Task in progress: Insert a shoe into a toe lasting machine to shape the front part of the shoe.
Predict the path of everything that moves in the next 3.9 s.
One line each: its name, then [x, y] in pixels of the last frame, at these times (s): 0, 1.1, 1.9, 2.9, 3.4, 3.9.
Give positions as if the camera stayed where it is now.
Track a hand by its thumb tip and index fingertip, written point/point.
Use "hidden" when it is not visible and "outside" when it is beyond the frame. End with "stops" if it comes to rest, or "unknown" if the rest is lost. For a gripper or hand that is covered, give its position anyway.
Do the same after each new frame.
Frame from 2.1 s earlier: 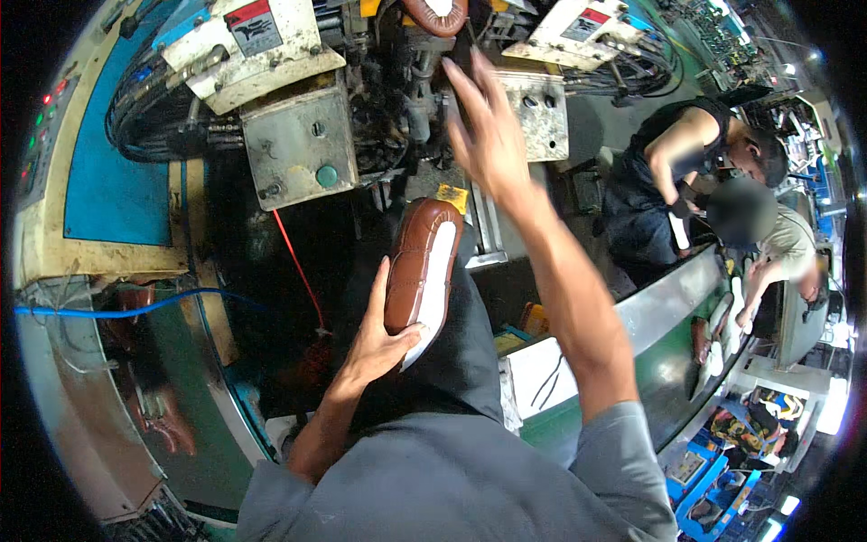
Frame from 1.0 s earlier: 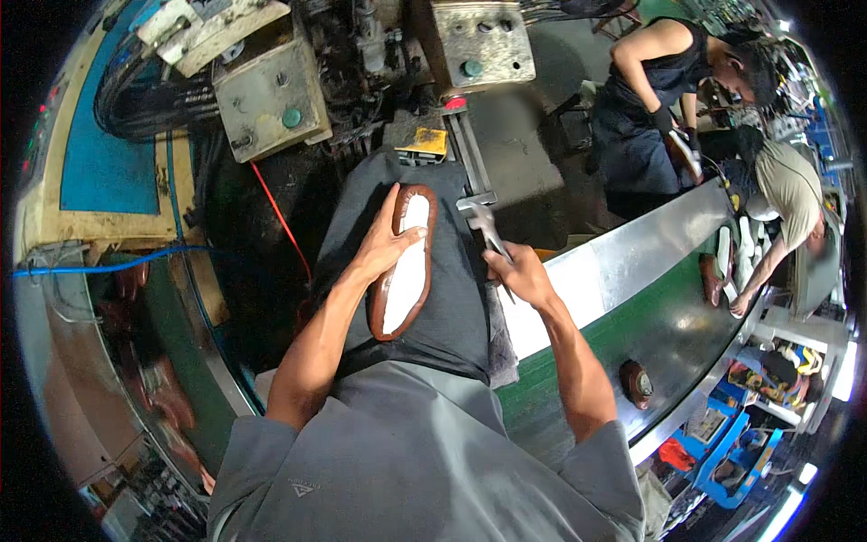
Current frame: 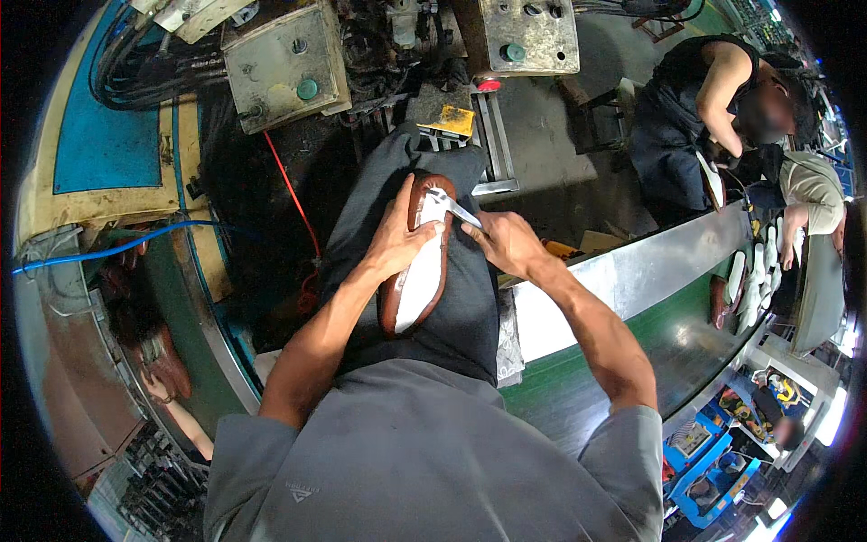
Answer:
brown leather shoe on a last: [417, 257] [415, 262] [423, 261] [380, 254] [185, 320] [199, 408]
metal lasting pliers: [461, 213] [456, 212] [472, 188] [454, 230] [417, 247] [427, 246]
left hand: [440, 228]/[409, 175] [433, 229]/[418, 184] [429, 280]/[398, 226] [403, 287]/[374, 228] [236, 334]/[203, 318] [211, 250]/[209, 241]
right hand: [468, 232]/[487, 235] [459, 228]/[475, 227] [502, 202]/[504, 188] [483, 234]/[492, 221] [460, 250]/[468, 240] [425, 258]/[435, 244]

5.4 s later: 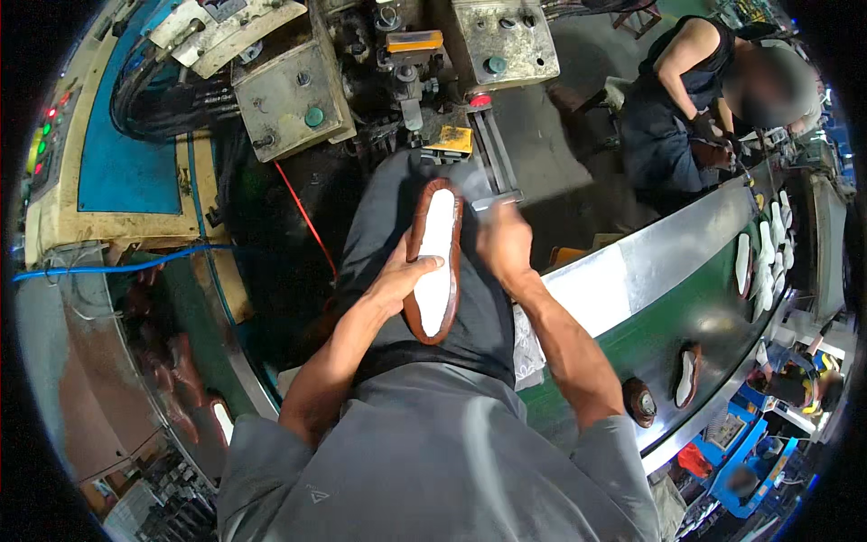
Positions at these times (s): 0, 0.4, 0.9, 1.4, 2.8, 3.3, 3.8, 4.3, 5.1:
brown leather shoe on a last: [433, 260] [424, 264] [253, 345] [248, 393] [239, 438] hidden hidden hidden hidden
brown leather shoe on a last: [639, 401] [639, 401] [639, 401] [639, 401] [639, 401] [639, 401] [652, 396] [657, 384] [598, 324]
metal lasting pliers: [481, 201] [442, 212] [497, 221] [528, 218] [512, 230] [591, 278] stops
left hand: [436, 262]/[423, 227] [431, 261]/[417, 225] [256, 333]/[229, 330] [256, 416]/[243, 410] [258, 421]/[238, 420] [290, 285]/[289, 273] [425, 217]/[431, 209] [519, 240]/[529, 234] [535, 186]/[540, 165]
right hand: [481, 227]/[491, 220] [473, 237]/[478, 225] [506, 236]/[506, 228] [535, 226]/[534, 225] [523, 236]/[523, 237] [572, 278]/[579, 281] [635, 414]/[657, 404] [606, 372]/[621, 382] [564, 266]/[513, 247]

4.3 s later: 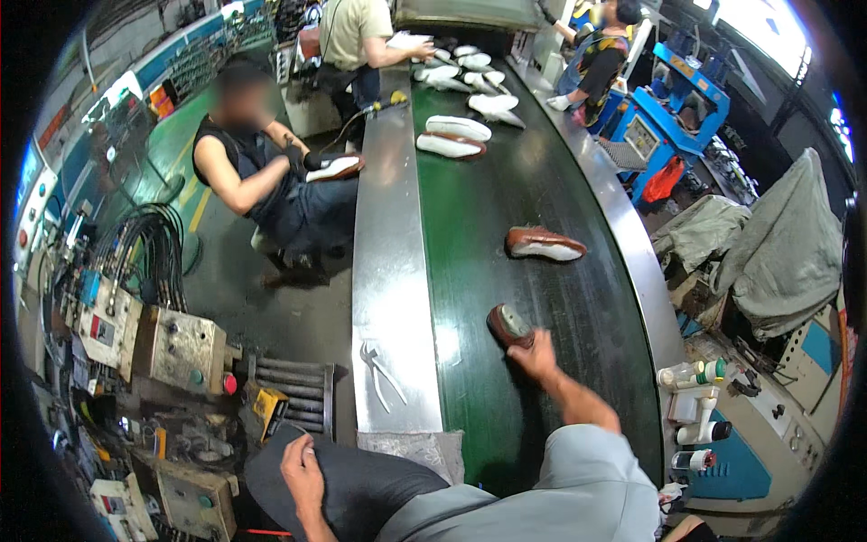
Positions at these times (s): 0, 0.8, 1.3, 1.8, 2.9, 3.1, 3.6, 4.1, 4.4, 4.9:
brown leather shoe on a last: [512, 328] [290, 489] [295, 505] [289, 489] [124, 443] [123, 442] [100, 429] [86, 424] [85, 424] [96, 420]
left hand: [307, 452]/[307, 440] [248, 451]/[239, 434] [261, 473]/[253, 463] [262, 468]/[265, 466] [262, 471]/[260, 469] [263, 471]/[262, 469] [264, 474]/[261, 471] [272, 472]/[265, 468] [268, 474]/[266, 471] [258, 475]/[256, 474]
right hand: [510, 352]/[531, 331] [319, 443]/[309, 461] [315, 509]/[290, 465] [362, 498]/[319, 502] [171, 455]/[141, 451] [168, 453]/[136, 449] [130, 441]/[110, 434] [104, 436]/[90, 427] [104, 439]/[91, 431] [460, 394]/[459, 382]

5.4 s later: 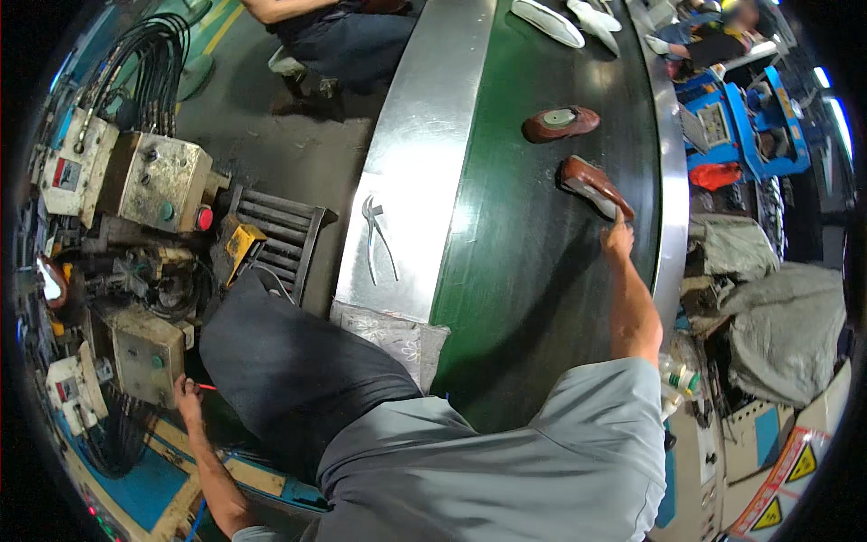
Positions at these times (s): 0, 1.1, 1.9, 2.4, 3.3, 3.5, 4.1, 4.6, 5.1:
brown leather shoe on a last: [51, 280] [51, 280] [51, 280] [51, 280] [51, 280] [51, 280] [92, 358] [179, 445] [192, 424]
brown leather shoe on a last: [595, 188] [362, 294] [185, 427] [213, 410] [216, 357] [200, 359] [61, 302] [73, 301] [74, 316]
left hand: [188, 376]/[184, 370] [294, 264]/[283, 218] [238, 458]/[171, 399] [251, 416]/[199, 386] [201, 308]/[213, 310] [167, 319]/[173, 317] [94, 370]/[99, 338] [191, 448]/[198, 409] [205, 422]/[216, 395]
right hand: [602, 229]/[617, 205] [383, 298]/[399, 256] [258, 374]/[214, 324] [275, 375]/[241, 319] [293, 369]/[249, 366] [287, 367]/[246, 359] [113, 303]/[84, 294] [117, 300]/[92, 286] [121, 323]/[91, 311]

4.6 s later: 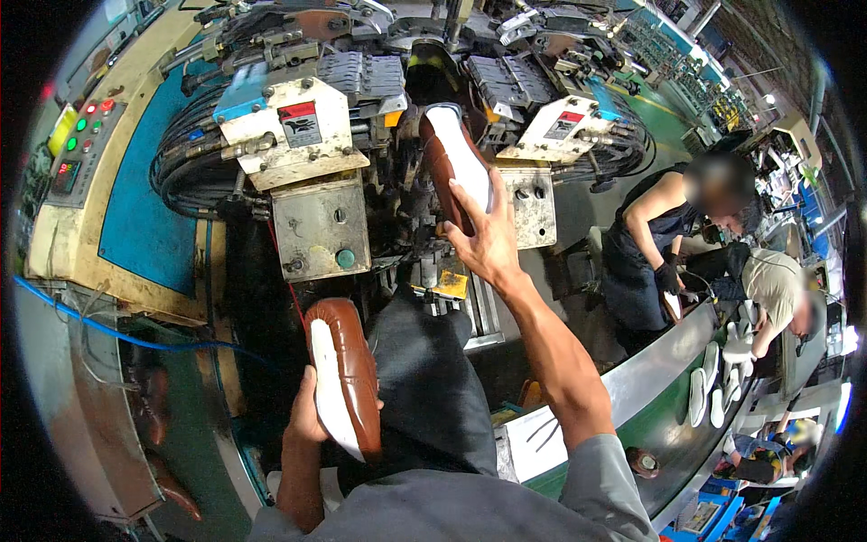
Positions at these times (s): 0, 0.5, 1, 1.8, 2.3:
brown leather shoe on a last: [343, 379] [375, 383] [399, 326] [401, 367] [247, 434]
brown leather shoe on a last: [455, 165] [443, 171] [435, 158] [424, 139] [424, 139]
left hand: [304, 364]/[352, 355] [346, 371]/[372, 366] [369, 330]/[385, 323] [384, 363]/[384, 335] [258, 424]/[232, 415]
right hand: [450, 227]/[455, 182] [418, 232]/[428, 183] [409, 155]/[423, 111] [419, 285]/[401, 281] [456, 338]/[451, 332]

